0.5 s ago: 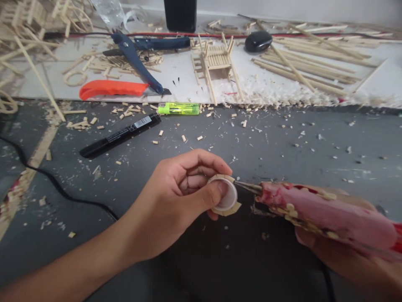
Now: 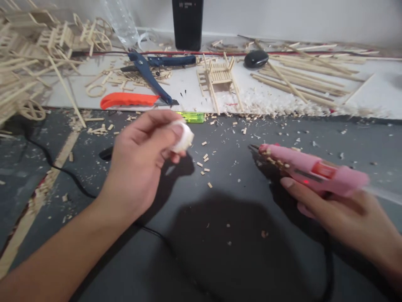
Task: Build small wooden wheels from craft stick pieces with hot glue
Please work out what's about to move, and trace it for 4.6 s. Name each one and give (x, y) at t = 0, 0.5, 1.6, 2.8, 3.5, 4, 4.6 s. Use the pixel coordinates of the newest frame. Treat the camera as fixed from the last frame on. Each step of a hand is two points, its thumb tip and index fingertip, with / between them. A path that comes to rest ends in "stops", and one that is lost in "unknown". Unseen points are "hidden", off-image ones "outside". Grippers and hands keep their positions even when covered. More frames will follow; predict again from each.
white bottle cap: (180, 137) (115, 101) (161, 132) (216, 186) (216, 187) (216, 187) (215, 180)
wooden wheel rim: (183, 138) (118, 102) (163, 132) (214, 179) (214, 180) (214, 181) (215, 174)
left hand: (188, 141)/(183, 126) (124, 100)/(102, 88) (169, 123)/(158, 117) (219, 182)/(223, 170) (219, 181)/(224, 178) (220, 178)/(226, 179) (221, 175)/(225, 168)
right hand: (280, 182)/(271, 159) (208, 207)/(202, 202) (201, 189)/(205, 197) (233, 176)/(235, 172) (233, 172)/(234, 175) (229, 171)/(230, 178) (228, 169)/(233, 181)

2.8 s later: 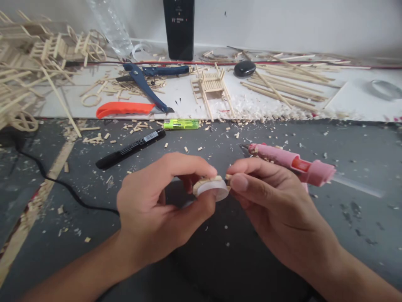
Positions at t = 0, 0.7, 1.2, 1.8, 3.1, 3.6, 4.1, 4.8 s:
pink hot glue gun: (295, 165) (295, 165) (295, 165) (295, 165) hidden hidden hidden (304, 192)
white bottle cap: (212, 190) (212, 191) (212, 191) (211, 185) (198, 164) (197, 163) (208, 171) (214, 178)
wooden wheel rim: (210, 184) (210, 185) (210, 186) (211, 179) (200, 164) (199, 163) (210, 171) (217, 179)
left hand: (215, 186)/(217, 176) (214, 186)/(219, 183) (215, 183)/(221, 184) (216, 180)/(220, 173) (205, 157)/(197, 145) (202, 157)/(197, 146) (213, 166)/(209, 156) (224, 175)/(216, 165)
right hand: (227, 180)/(229, 176) (227, 177)/(228, 180) (223, 177)/(225, 182) (223, 174)/(228, 185) unknown

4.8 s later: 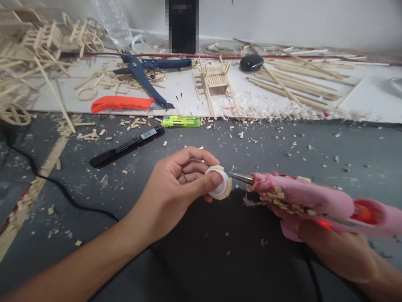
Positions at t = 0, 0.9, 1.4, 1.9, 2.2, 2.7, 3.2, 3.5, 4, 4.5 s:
pink hot glue gun: (323, 206) (317, 205) (316, 181) (316, 160) stops
white bottle cap: (217, 182) (218, 183) (172, 136) (164, 131) (144, 121) (145, 124) (178, 154) (198, 181) (218, 200) (217, 196)
wooden wheel rim: (219, 184) (220, 185) (175, 137) (167, 132) (148, 122) (148, 125) (181, 155) (200, 181) (218, 194) (216, 190)
small wooden stick piece: hidden hidden hidden hidden hidden hidden (247, 182) (265, 174) (254, 171) (236, 188)
left hand: (228, 179)/(219, 168) (228, 182)/(221, 170) (179, 127)/(172, 125) (171, 121)/(164, 122) (150, 109)/(141, 112) (152, 112)/(144, 116) (179, 136)/(176, 137) (201, 162)/(198, 161) (219, 192)/(222, 190) (222, 191)/(219, 187)
right hand: (277, 212)/(262, 186) (271, 212)/(253, 185) unknown

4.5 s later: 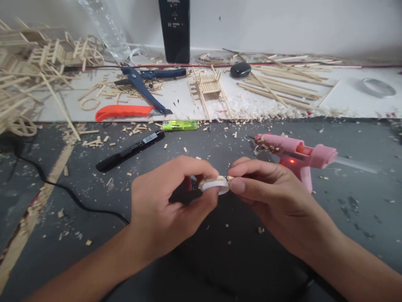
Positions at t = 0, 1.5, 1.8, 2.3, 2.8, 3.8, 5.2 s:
white bottle cap: (215, 186) (215, 185) (215, 187) (212, 181) (209, 180) (224, 167) (214, 174)
wooden wheel rim: (214, 181) (215, 180) (214, 182) (212, 177) (210, 176) (224, 165) (220, 167)
left hand: (219, 182)/(216, 178) (223, 181)/(221, 174) (224, 182)/(222, 178) (220, 176)/(217, 171) (216, 175)/(210, 160) (216, 170)/(212, 159) (204, 174)/(197, 186)
right hand: (225, 184)/(232, 178) (226, 178)/(231, 185) (225, 184)/(228, 187) (225, 177)/(225, 184) (224, 183)/(222, 190) (234, 170)/(232, 181) (234, 178)/(233, 192)

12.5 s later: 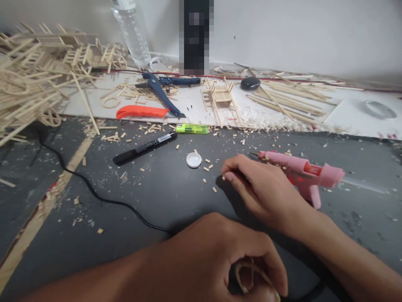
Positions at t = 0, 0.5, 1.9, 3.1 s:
wooden wheel rim: (254, 279) (251, 258) (247, 213) (251, 221)
small wooden stick piece: (224, 177) hidden (285, 187) (258, 198)
left hand: (272, 299)/outside (263, 267)/(271, 271) (251, 218)/(244, 218) (250, 209)/(245, 207)
right hand: (227, 173)/(222, 178) (228, 176)/(224, 189) (276, 187)/(277, 186) (258, 192)/(256, 201)

